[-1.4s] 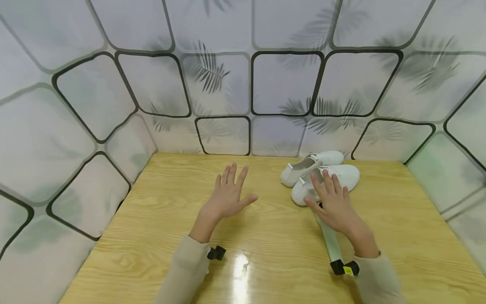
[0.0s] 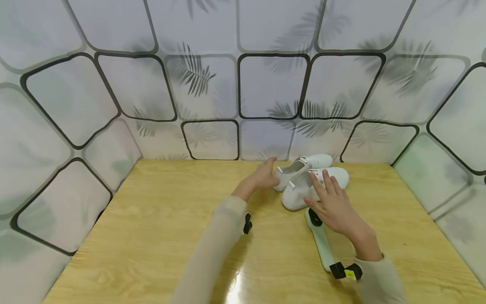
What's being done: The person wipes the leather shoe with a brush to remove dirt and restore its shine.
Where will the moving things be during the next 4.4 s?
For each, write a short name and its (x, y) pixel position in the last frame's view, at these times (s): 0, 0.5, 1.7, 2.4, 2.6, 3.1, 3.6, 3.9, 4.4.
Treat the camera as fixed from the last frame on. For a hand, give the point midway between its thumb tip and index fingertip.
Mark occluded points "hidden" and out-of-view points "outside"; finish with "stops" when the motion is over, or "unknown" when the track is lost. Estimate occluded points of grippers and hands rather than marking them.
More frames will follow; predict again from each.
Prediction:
white leather shoe: (302, 167) (304, 167) (282, 177) (269, 185) (264, 188) (254, 193) (239, 200) (238, 201) (241, 211)
left hand: (276, 167) (280, 171) (258, 179) (244, 191) (239, 196) (226, 202) (207, 203) (205, 204) (207, 209)
right hand: (308, 186) (310, 191) (311, 209) (315, 211) (318, 212) (321, 218) (322, 220) stops

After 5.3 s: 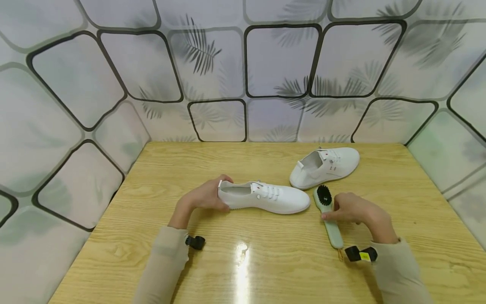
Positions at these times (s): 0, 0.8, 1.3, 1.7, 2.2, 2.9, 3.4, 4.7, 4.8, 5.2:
white leather shoe: (264, 197) (263, 197) (263, 196) (266, 192) (267, 190) (268, 186) (269, 185) (271, 182) stops
pale green shoe brush: (329, 216) (328, 216) (326, 212) (326, 209) (328, 209) (328, 209) (337, 206) (262, 187) (254, 186) (248, 186)
right hand: (328, 218) (327, 221) (325, 219) (324, 215) (325, 215) (325, 216) (334, 211) (258, 183) (251, 183) (245, 182)

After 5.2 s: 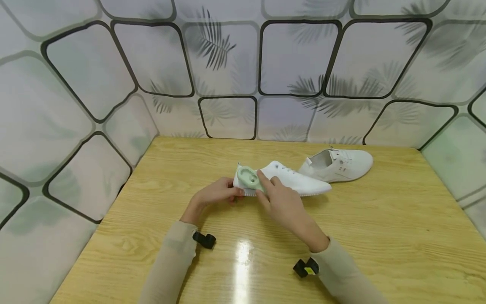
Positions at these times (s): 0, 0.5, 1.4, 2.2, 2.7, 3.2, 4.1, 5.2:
pale green shoe brush: (258, 185) (259, 186) (255, 187) (259, 184) (261, 184) (263, 186) (265, 188) (273, 182)
right hand: (256, 182) (255, 181) (255, 185) (258, 179) (260, 180) (262, 182) (263, 183) (270, 179)

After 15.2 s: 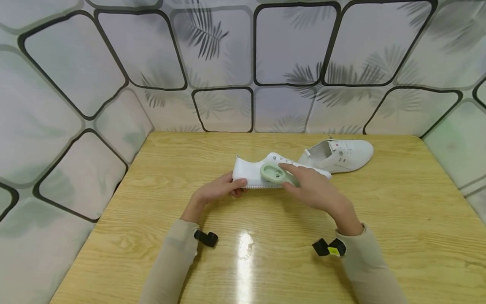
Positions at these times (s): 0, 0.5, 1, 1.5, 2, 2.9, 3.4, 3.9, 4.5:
pale green shoe brush: (286, 178) (290, 174) (292, 171) (285, 176) (285, 179) (286, 179) (285, 178) (294, 179) (305, 169)
right hand: (279, 173) (283, 171) (287, 169) (283, 172) (282, 173) (282, 174) (282, 173) (288, 173) (297, 166)

